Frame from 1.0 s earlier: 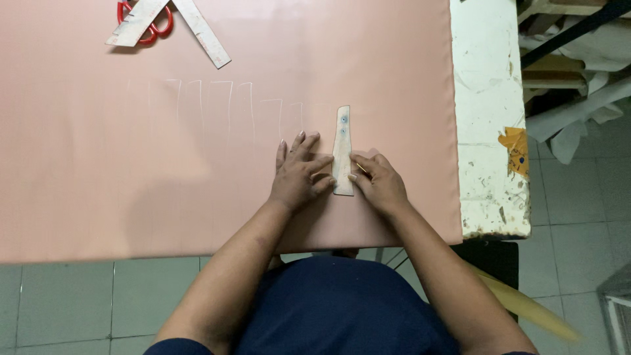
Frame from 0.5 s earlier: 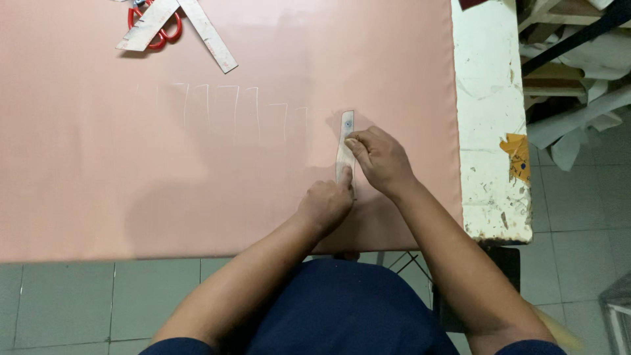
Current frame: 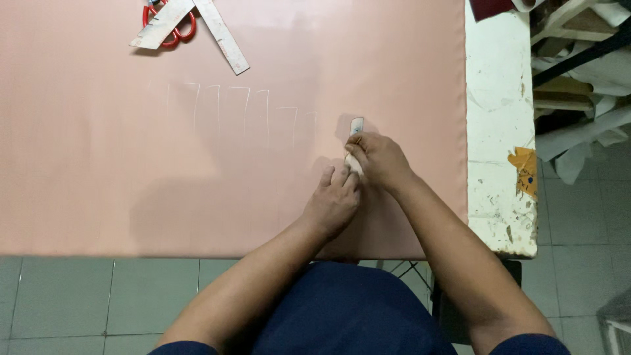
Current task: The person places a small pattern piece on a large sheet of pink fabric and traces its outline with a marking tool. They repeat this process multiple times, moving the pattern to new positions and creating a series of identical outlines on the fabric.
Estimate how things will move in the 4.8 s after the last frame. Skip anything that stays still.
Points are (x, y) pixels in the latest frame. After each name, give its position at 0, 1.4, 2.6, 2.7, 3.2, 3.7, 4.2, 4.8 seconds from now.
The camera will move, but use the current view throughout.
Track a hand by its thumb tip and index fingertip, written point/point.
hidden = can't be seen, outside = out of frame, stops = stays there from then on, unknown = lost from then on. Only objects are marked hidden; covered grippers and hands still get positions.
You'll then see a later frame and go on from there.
small tapered white pattern piece with blue marks: (354, 160) (356, 163) (354, 162) (354, 162) (355, 163) (353, 163) (394, 164) (371, 158)
small yellow marking pencil: hidden (370, 210) (379, 141) (379, 141) (374, 127) hidden hidden (394, 170)
left hand: (354, 195)/(352, 185) (345, 195)/(351, 173) (343, 183)/(350, 162) (343, 183)/(351, 162) (344, 183)/(351, 163) (344, 182)/(343, 167) (364, 176)/(366, 172) (352, 177)/(363, 163)
right hand: (346, 146)/(348, 143) (374, 213)/(373, 210) (372, 140)/(369, 137) (371, 140)/(368, 139) (369, 126)/(365, 126) (378, 170)/(370, 177) (401, 178)/(387, 186) (376, 174)/(378, 174)

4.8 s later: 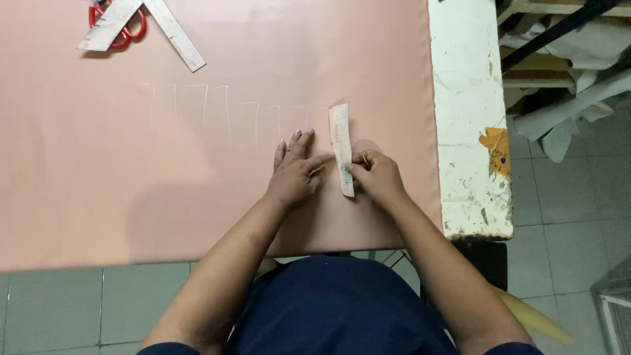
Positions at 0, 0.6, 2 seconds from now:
left hand: (323, 170)/(333, 155) (339, 186)/(329, 155) (340, 191)/(334, 160)
right hand: (348, 165)/(350, 164) (353, 179)/(356, 153) (350, 182)/(353, 154)

